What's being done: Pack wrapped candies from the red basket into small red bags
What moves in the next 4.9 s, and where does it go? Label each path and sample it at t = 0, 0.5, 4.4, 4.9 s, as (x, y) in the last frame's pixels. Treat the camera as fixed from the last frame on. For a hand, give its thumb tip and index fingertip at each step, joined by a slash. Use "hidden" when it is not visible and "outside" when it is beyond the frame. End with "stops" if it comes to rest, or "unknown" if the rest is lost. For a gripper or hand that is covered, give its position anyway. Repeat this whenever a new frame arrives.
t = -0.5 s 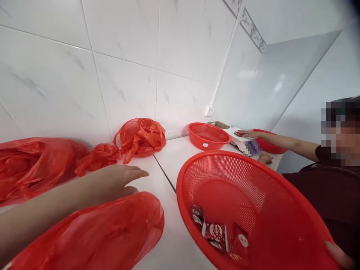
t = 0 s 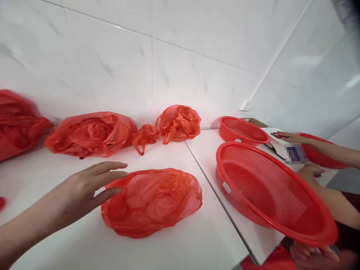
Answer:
left hand: (117, 189)/(127, 176) (120, 229)/(133, 218) (121, 193)/(120, 176) (121, 194)/(120, 176)

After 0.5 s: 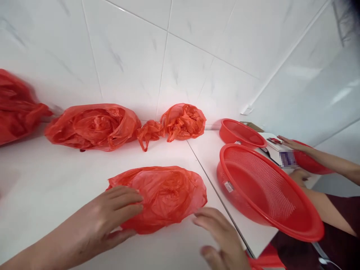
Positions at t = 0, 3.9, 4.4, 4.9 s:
left hand: (132, 224)/(144, 213) (128, 188)/(125, 171) stops

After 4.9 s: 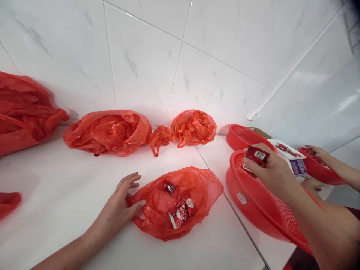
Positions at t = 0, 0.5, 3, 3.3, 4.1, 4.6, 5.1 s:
small red plastic bag: (175, 202) (172, 204) (171, 183) (176, 178) (168, 209) (169, 195) (168, 204)
handful of red wrapped candies: (256, 159) (182, 192) hidden hidden hidden hidden hidden
left hand: (142, 196)/(141, 178) (142, 197)/(142, 179) (160, 203)/(165, 171) (158, 159)/(163, 160) (174, 201)/(176, 183) (156, 171)/(159, 171) (166, 177)/(166, 170)
right hand: (243, 161)/(242, 156) (203, 183)/(201, 173) unknown

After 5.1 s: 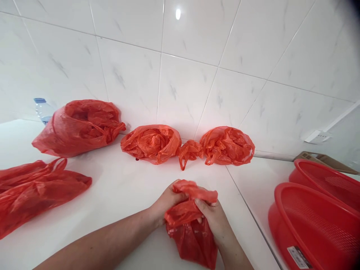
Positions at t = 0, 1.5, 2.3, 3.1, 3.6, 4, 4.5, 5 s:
small red plastic bag: (192, 224) (196, 234) (199, 223) (214, 216) (107, 227) (72, 218) (37, 209) (37, 209)
small red plastic bag: (190, 151) (190, 151) (190, 151) (190, 151) (190, 151) (190, 151) (190, 151) (198, 159)
left hand: (193, 193)/(193, 185) (198, 199)/(206, 198) (187, 191)/(198, 186) (216, 253)/(223, 203) (123, 213)/(125, 191) unknown
right hand: (197, 197)/(197, 208) (203, 194)/(200, 198) (222, 189)/(223, 188) (221, 193)/(218, 192) unknown

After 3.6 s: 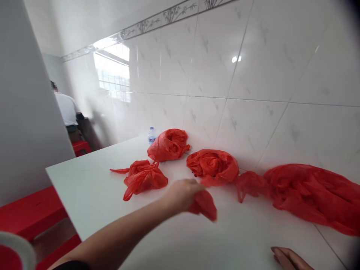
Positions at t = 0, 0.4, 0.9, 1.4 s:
small red plastic bag: (202, 202) (183, 191) (167, 181) (167, 181)
small red plastic bag: (251, 184) (251, 184) (251, 184) (262, 193)

